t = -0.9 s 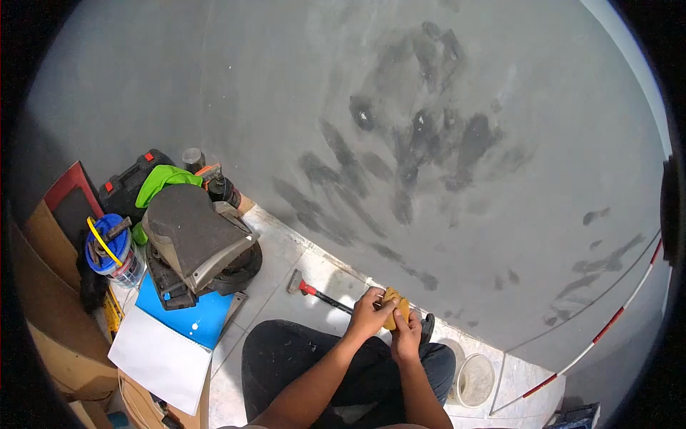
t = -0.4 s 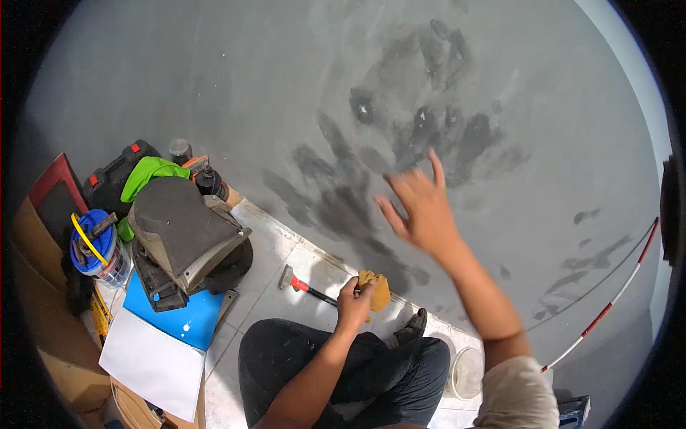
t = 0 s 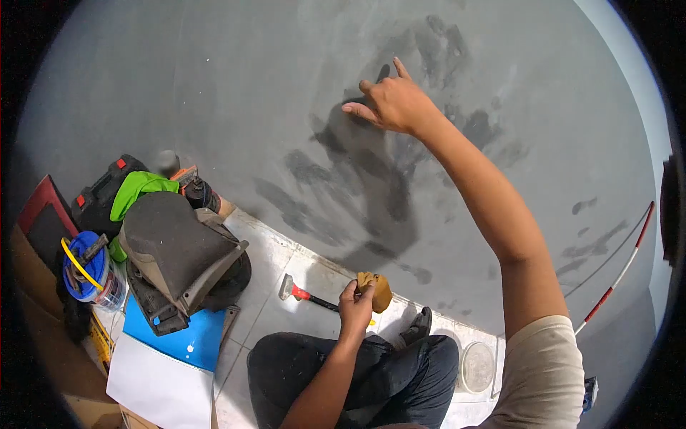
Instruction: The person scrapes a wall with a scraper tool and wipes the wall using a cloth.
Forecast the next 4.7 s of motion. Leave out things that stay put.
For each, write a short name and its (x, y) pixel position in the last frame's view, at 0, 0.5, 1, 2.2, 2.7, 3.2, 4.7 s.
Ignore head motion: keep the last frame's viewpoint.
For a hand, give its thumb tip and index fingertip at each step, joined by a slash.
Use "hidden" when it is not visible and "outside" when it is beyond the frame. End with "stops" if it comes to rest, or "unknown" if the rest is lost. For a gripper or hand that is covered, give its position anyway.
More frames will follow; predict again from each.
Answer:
yellow-brown cloth: (376, 292) (377, 290) (376, 290) (375, 289) (375, 288) (376, 289) (355, 280)
left hand: (372, 282)/(371, 280) (371, 280)/(369, 279) (372, 280)/(369, 278) (371, 279)/(370, 277) (370, 279)/(368, 277) (371, 280)/(367, 278) (348, 274)/(348, 273)
right hand: (348, 110)/(375, 97) (345, 109)/(376, 95) (340, 107)/(376, 92) (339, 115)/(376, 92) (337, 115)/(374, 91) (340, 120)/(371, 89) (331, 309)/(335, 306)

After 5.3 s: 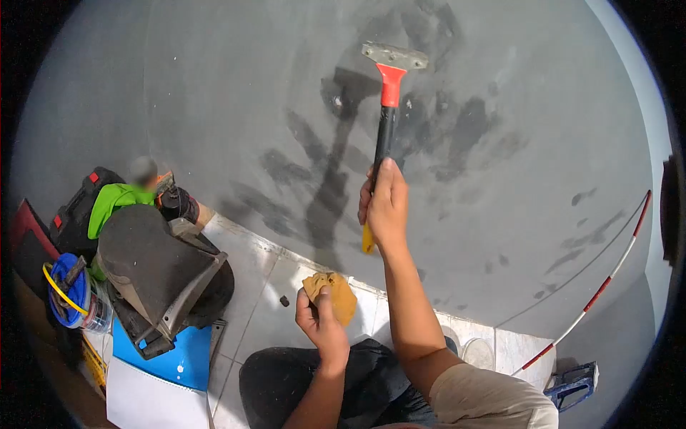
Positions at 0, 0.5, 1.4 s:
red and black long-handled scraper: (384, 139) (382, 126) (380, 122)
right hand: (389, 161)/(372, 182) (386, 144)/(366, 163) (384, 139)/(364, 158)

